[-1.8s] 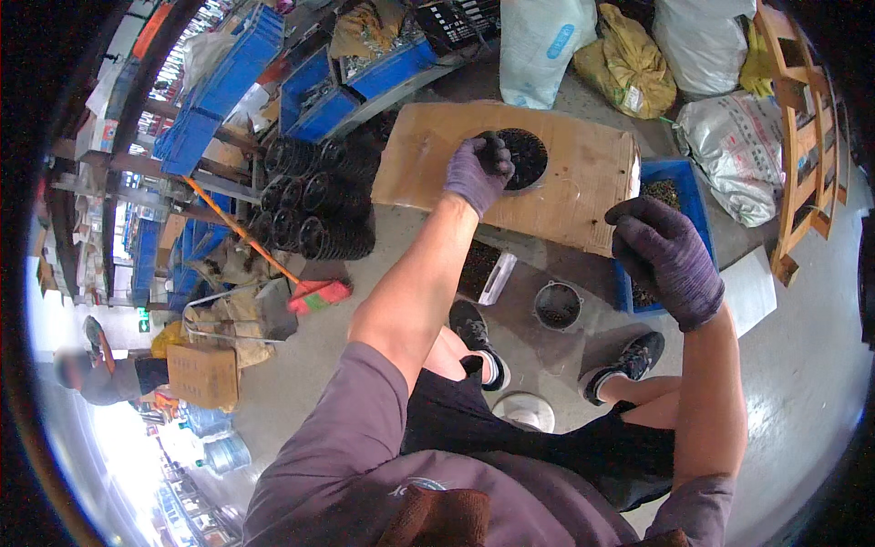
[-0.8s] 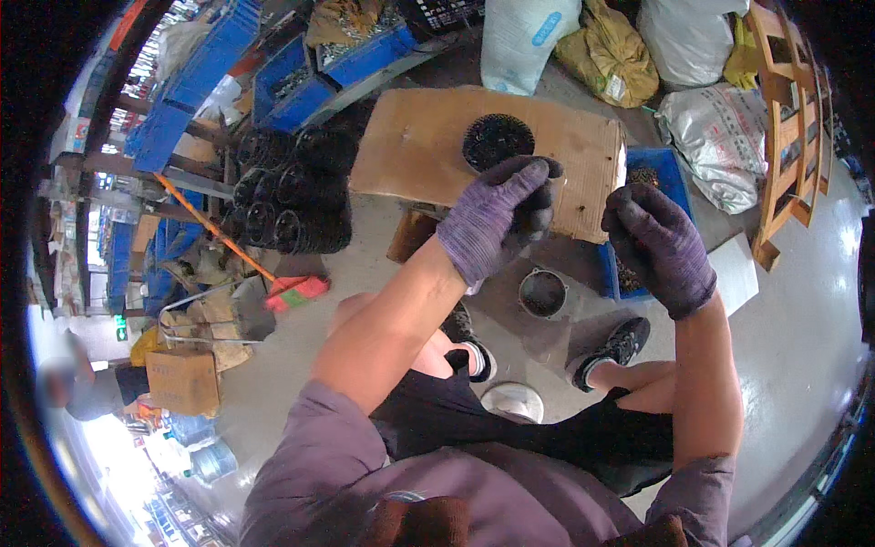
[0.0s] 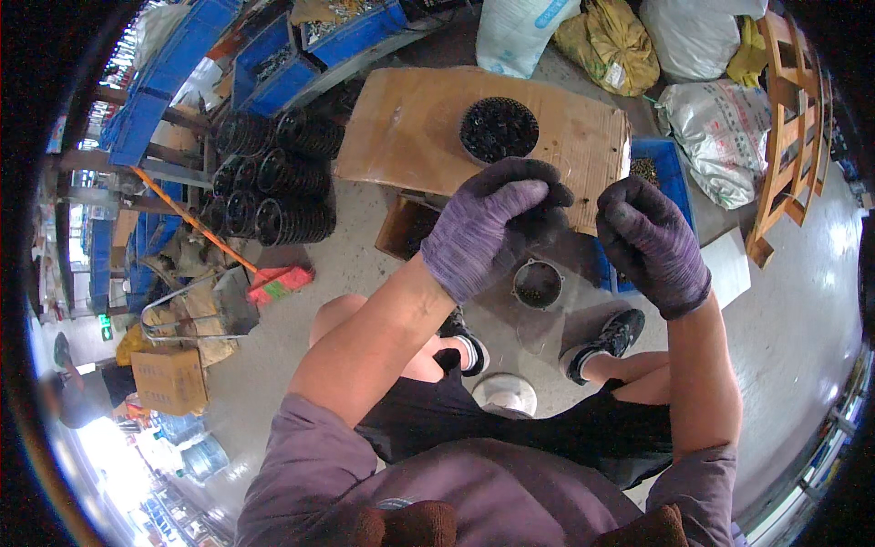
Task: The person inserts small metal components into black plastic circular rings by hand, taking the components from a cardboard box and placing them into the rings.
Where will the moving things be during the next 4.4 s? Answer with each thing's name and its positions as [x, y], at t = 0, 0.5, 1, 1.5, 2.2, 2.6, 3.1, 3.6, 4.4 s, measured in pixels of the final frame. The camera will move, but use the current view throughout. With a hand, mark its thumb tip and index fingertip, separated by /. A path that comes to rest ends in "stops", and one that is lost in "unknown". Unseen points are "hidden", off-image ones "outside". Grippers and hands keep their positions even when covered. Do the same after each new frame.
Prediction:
left hand: [533, 186]/[549, 173] [536, 201]/[552, 194] [560, 207]/[577, 197] [571, 222]/[581, 212] [580, 228]/[582, 218] [590, 236]/[591, 202] [571, 237]/[570, 219] [549, 207]/[560, 223] [560, 203]/[568, 190]
right hand: [614, 203]/[610, 205] [615, 219]/[602, 213] [620, 222]/[614, 209] [613, 232]/[603, 219] [596, 230]/[600, 222] [599, 217]/[603, 204] [593, 245]/[592, 232] [585, 264]/[576, 254] [581, 244]/[580, 219]

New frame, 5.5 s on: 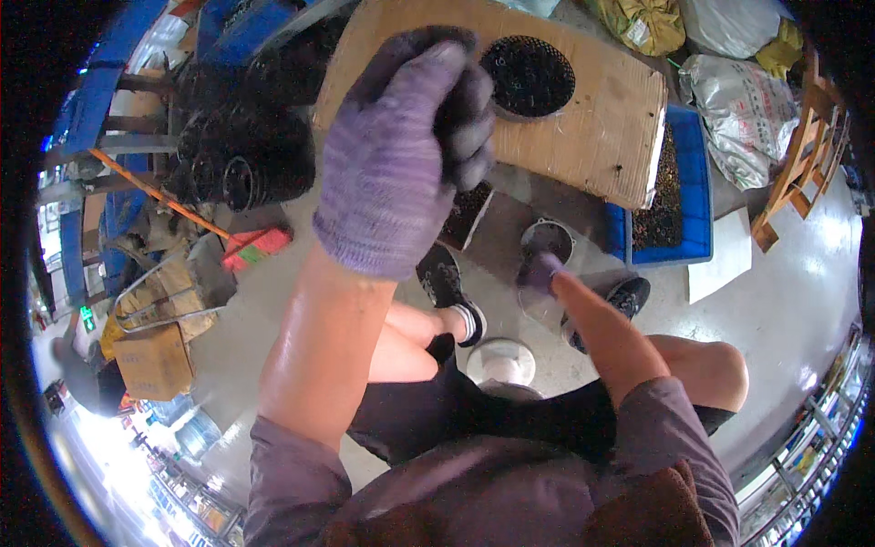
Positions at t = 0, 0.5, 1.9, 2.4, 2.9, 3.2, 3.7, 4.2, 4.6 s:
round gray metal pan: [547, 241] [529, 253] hidden hidden [614, 155] stops
left hand: [449, 58]/[469, 54] [495, 54]/[514, 69] [628, 154]/[620, 131] [628, 146]/[628, 134] [580, 120]/[582, 128] [572, 119]/[574, 124] [589, 132]/[588, 135] [606, 138]/[601, 140] [608, 145]/[602, 143]
right hand: [520, 271]/[514, 275] [546, 245]/[547, 242] [642, 172]/[638, 152] [642, 151]/[635, 146] [628, 158]/[630, 131] [641, 148]/[612, 125] [651, 146]/[619, 126] [649, 150]/[630, 140] [641, 160]/[617, 133]

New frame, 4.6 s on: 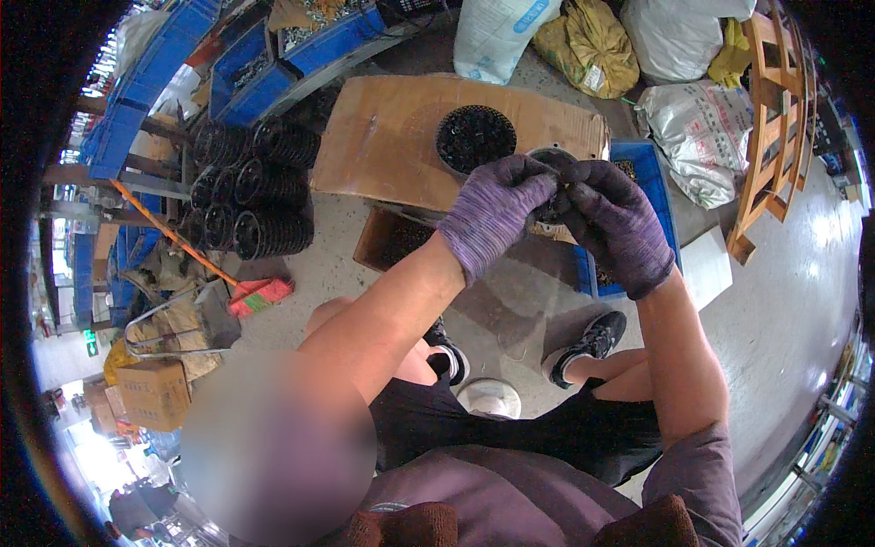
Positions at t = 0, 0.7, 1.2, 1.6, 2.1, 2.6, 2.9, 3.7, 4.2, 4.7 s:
left hand: [556, 180]/[556, 180] [567, 197]/[568, 168] [538, 180]/[544, 178] [528, 173]/[538, 175] [541, 164]/[552, 168] [543, 208]/[550, 179] [543, 189]/[553, 172] [555, 183]/[563, 175] [565, 192]/[567, 189] [570, 194]/[570, 180]
right hand: [582, 187]/[565, 169] [581, 177]/[572, 169] [572, 187]/[570, 182] [592, 194]/[584, 183] [596, 179]/[577, 167] [588, 185]/[574, 178] [584, 190]/[571, 183] [589, 194]/[578, 175] [584, 202]/[580, 187] [584, 192]/[576, 183]

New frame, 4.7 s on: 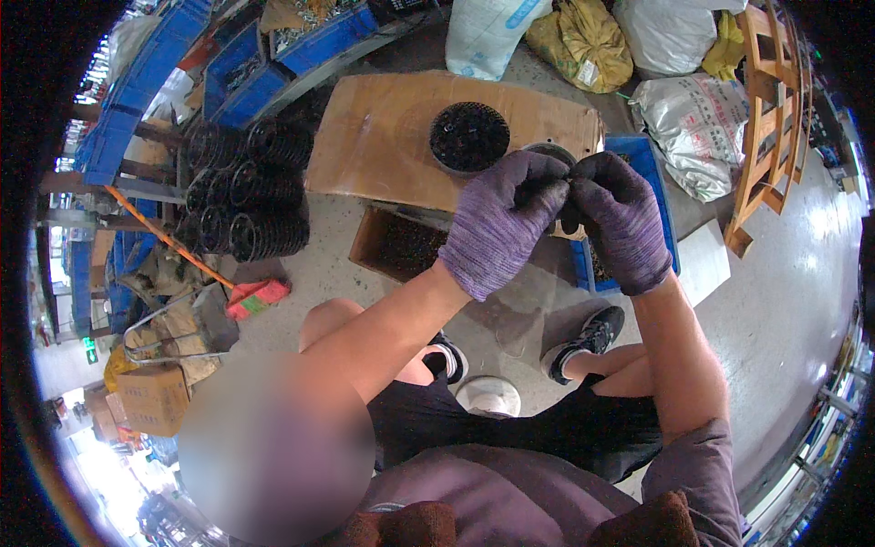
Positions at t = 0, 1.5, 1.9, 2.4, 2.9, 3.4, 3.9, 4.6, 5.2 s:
handful of small brass components: hidden hidden hidden hidden [676, 190] [645, 184] hidden hidden [595, 224]
left hand: [564, 188]/[563, 174] [503, 142]/[507, 136] [477, 148]/[477, 144] [519, 138]/[517, 142] [549, 160]/[550, 162] [544, 160]/[546, 167] [553, 176]/[553, 172] [560, 190]/[566, 187] [542, 180]/[546, 185]
right hand: [578, 186]/[570, 177] [609, 289]/[605, 285] [527, 284]/[529, 290] [638, 221]/[634, 223] [671, 188]/[662, 167] [645, 145]/[626, 138] [604, 202]/[600, 178] [578, 187]/[572, 175] [594, 188]/[569, 180]

